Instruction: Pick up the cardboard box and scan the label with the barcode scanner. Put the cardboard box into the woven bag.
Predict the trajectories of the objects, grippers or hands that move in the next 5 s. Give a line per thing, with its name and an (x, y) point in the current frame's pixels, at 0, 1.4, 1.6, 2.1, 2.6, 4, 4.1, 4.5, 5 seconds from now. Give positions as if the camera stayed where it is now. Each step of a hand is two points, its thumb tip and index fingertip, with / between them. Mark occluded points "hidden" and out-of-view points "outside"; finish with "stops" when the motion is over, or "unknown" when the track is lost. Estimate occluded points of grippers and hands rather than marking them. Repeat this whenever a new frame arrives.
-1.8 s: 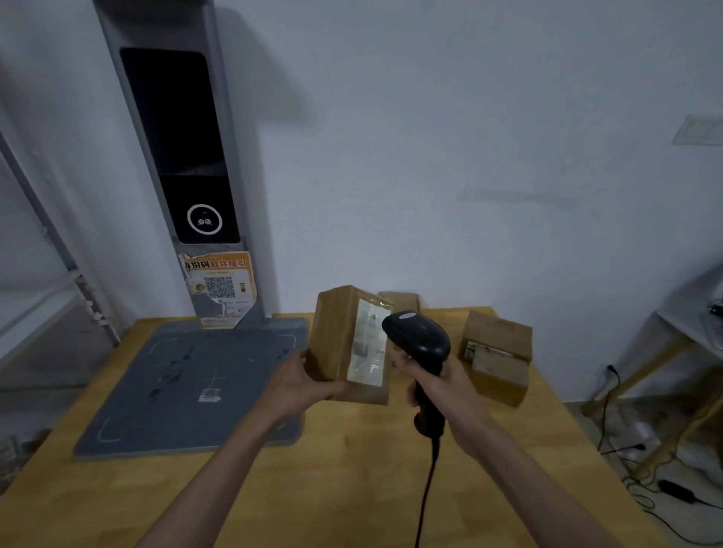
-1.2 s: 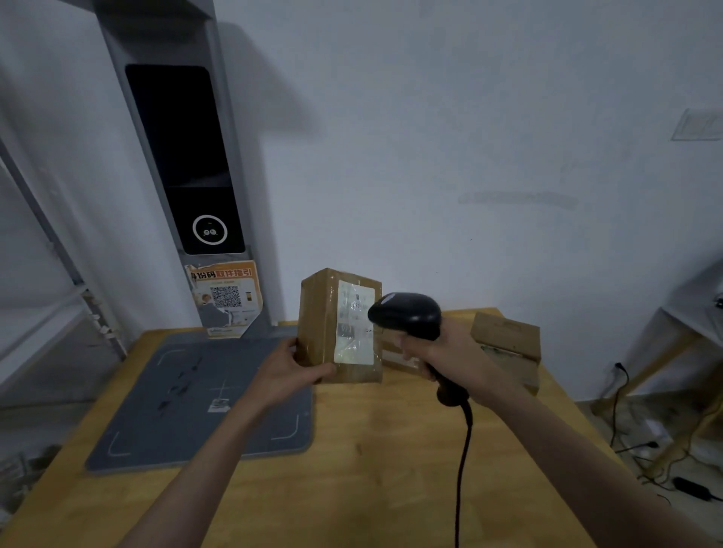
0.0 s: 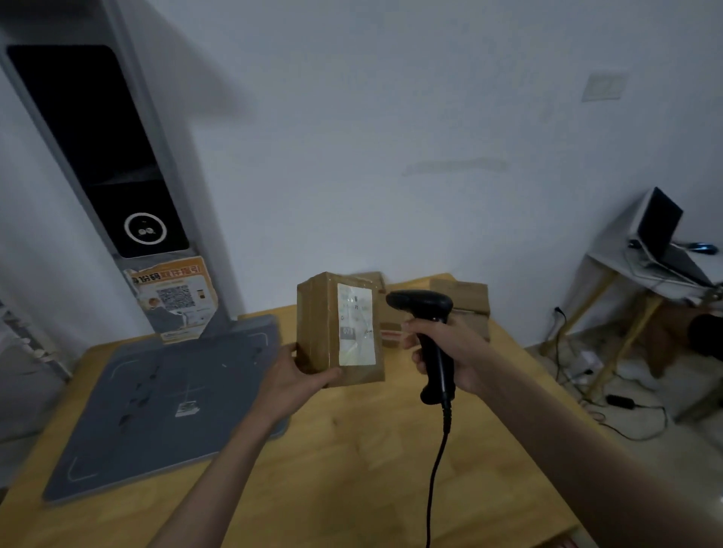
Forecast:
black barcode scanner: (429, 325) outside outside outside outside (515, 301) (514, 294) (504, 318) (499, 333)
brown cardboard box with white label: (340, 329) outside outside outside outside hidden hidden hidden hidden
left hand: (343, 372)/(303, 341) outside outside outside outside (441, 339)/(432, 330) (444, 331)/(433, 324) (456, 324)/(436, 321) (463, 323)/(432, 323)
right hand: (400, 329)/(399, 325) outside outside outside outside (500, 310)/(499, 306) (498, 303)/(499, 300) (491, 319)/(493, 321) (487, 333)/(486, 334)

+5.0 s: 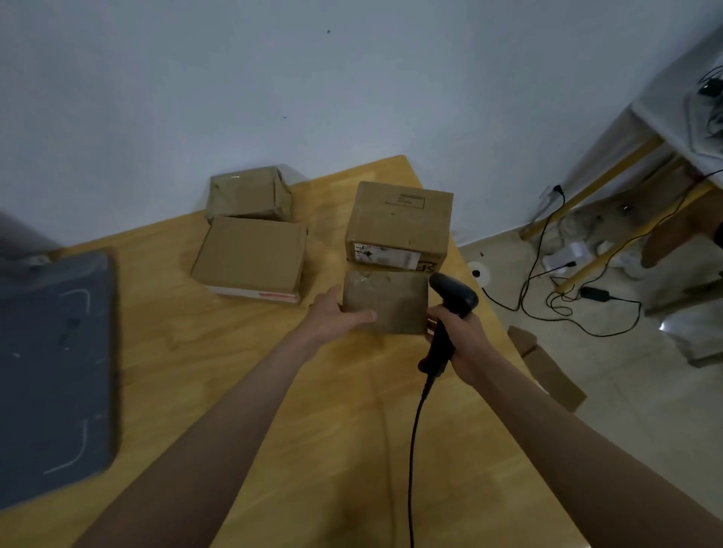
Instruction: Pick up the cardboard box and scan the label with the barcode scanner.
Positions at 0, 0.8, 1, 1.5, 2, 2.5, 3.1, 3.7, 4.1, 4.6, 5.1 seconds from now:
black barcode scanner: (448, 313) (303, 466) (255, 531) outside outside outside outside outside outside outside outside
yellow-taped cardboard box: (386, 302) (226, 422) (188, 457) (140, 482) (48, 431) (50, 437) (240, 524) outside outside outside outside
left hand: (383, 309)/(343, 284) (120, 533)/(107, 451) outside/(31, 534) outside outside outside outside outside outside outside outside
right hand: (428, 313)/(427, 311) (261, 453)/(274, 430) (207, 522)/(217, 490) outside outside outside outside outside outside outside outside

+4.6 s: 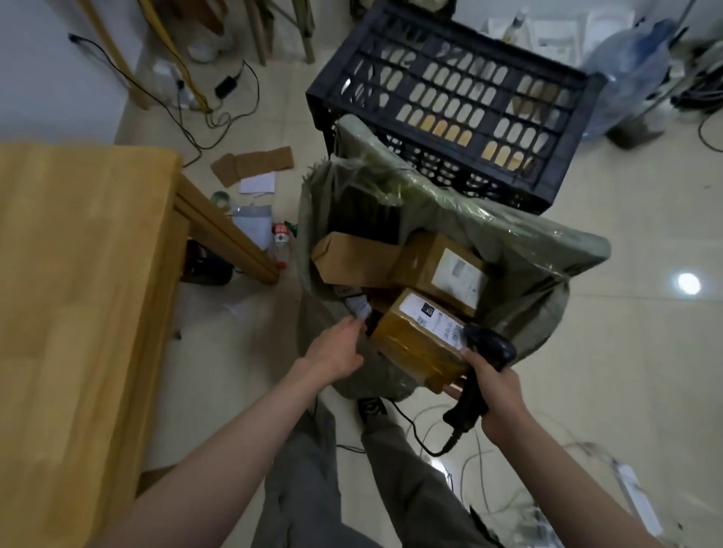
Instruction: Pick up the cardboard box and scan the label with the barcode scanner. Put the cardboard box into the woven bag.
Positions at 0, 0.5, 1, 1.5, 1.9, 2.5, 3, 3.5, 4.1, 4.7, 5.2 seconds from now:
black barcode scanner: (483, 362) (442, 356) (372, 347) (256, 302) outside outside outside outside outside outside outside
yellow-taped cardboard box: (423, 338) (390, 337) (334, 359) (334, 359) (334, 359) hidden hidden hidden hidden hidden hidden
green woven bag: (435, 271) (435, 269) (390, 279) (386, 302) (250, 319) hidden hidden hidden hidden hidden hidden
left hand: (358, 356)/(365, 321) (307, 362)/(314, 357) (241, 355)/(239, 354) (220, 369)/(226, 364) (20, 339)/(14, 322) outside outside outside outside outside outside
right hand: (461, 353)/(463, 352) (422, 346)/(426, 346) (348, 345)/(346, 344) (223, 308)/(237, 306) outside outside outside outside outside outside outside

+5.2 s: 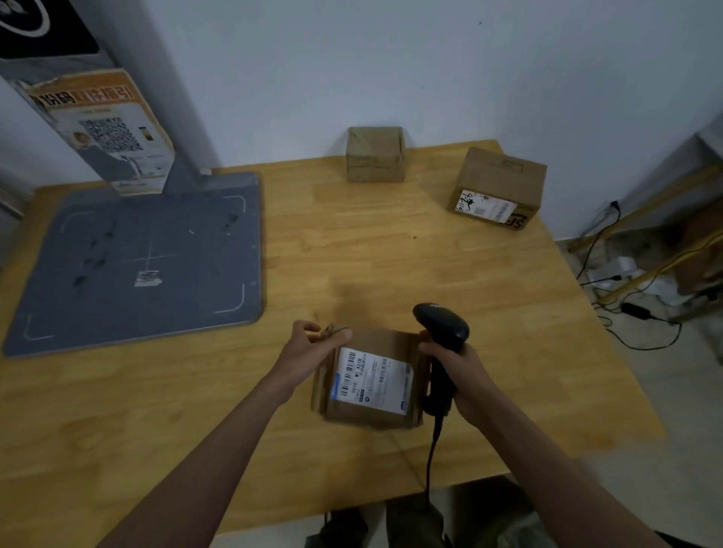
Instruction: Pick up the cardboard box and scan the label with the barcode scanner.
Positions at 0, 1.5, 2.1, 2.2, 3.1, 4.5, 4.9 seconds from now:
black barcode scanner: (443, 342) (436, 371) (385, 325) (377, 332) (428, 335) outside outside
cardboard box with white and red tape: (371, 379) (352, 349) (317, 339) (303, 330) (346, 318) outside outside
left hand: (351, 329)/(323, 328) (392, 389)/(319, 331) (302, 403)/(302, 305) (280, 397)/(287, 298) (322, 394)/(323, 282) outside outside
right hand: (420, 346)/(418, 342) (415, 389)/(417, 361) (408, 348)/(392, 324) (403, 346)/(385, 330) (428, 363)/(424, 335) outside outside

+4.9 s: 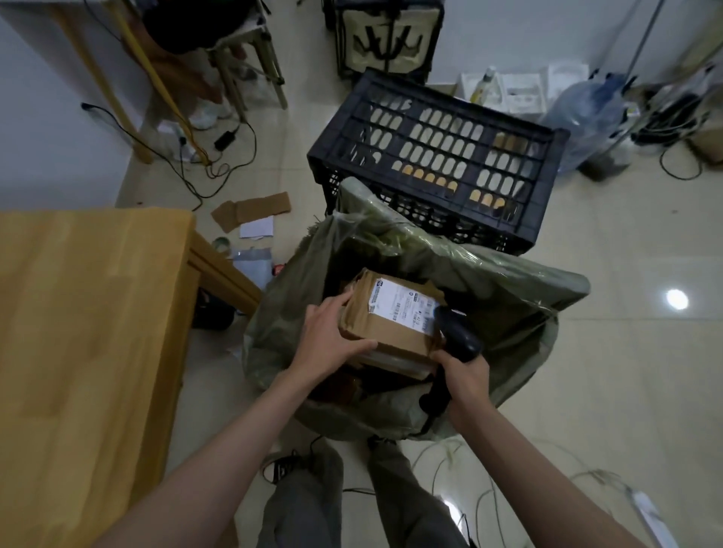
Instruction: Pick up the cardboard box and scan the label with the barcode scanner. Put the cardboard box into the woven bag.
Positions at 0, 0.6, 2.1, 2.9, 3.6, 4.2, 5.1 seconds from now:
black barcode scanner: (454, 346) (415, 307) outside outside outside outside outside
cardboard box with white and red tape: (392, 322) (366, 282) hidden hidden hidden hidden hidden
left hand: (376, 340)/(352, 289) (337, 302)/(330, 281) outside outside outside outside outside
right hand: (424, 350)/(442, 341) (393, 319)/(402, 305) outside outside outside outside outside

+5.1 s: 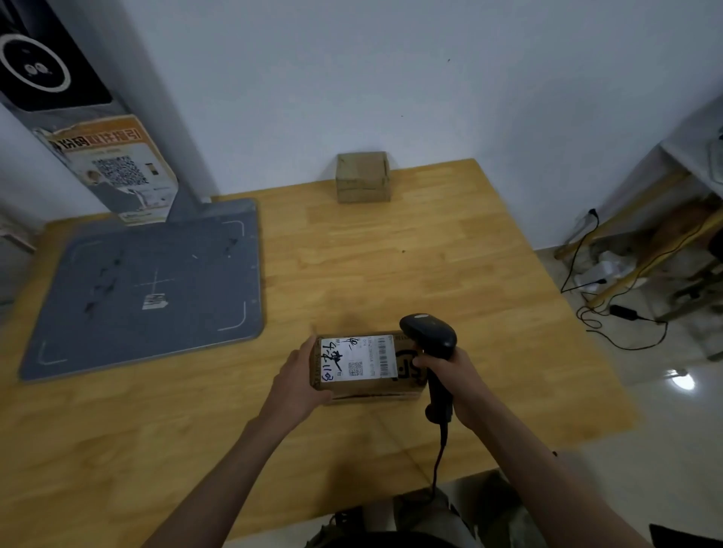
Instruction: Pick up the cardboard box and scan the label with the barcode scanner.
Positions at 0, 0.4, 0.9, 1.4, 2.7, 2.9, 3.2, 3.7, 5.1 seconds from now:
black barcode scanner: (434, 349) (445, 352) (402, 311) (398, 320) (387, 316) (389, 319) (397, 314) (557, 405) outside
SF cardboard box with handwritten label: (368, 366) (376, 368) (363, 322) (359, 302) (345, 302) (346, 304) (346, 315) (425, 382) outside
left hand: (338, 396)/(320, 335) (349, 395)/(354, 332) (330, 349)/(337, 281) (321, 332)/(328, 259) (309, 335)/(312, 260) (308, 337)/(311, 261) (319, 351)/(308, 275) (413, 416)/(401, 337) outside
right hand: (416, 362)/(413, 356) (426, 367)/(425, 361) (414, 335)/(409, 321) (430, 337)/(409, 312) (419, 329)/(404, 315) (422, 332)/(403, 313) (418, 337)/(411, 328) (524, 405)/(535, 404) outside

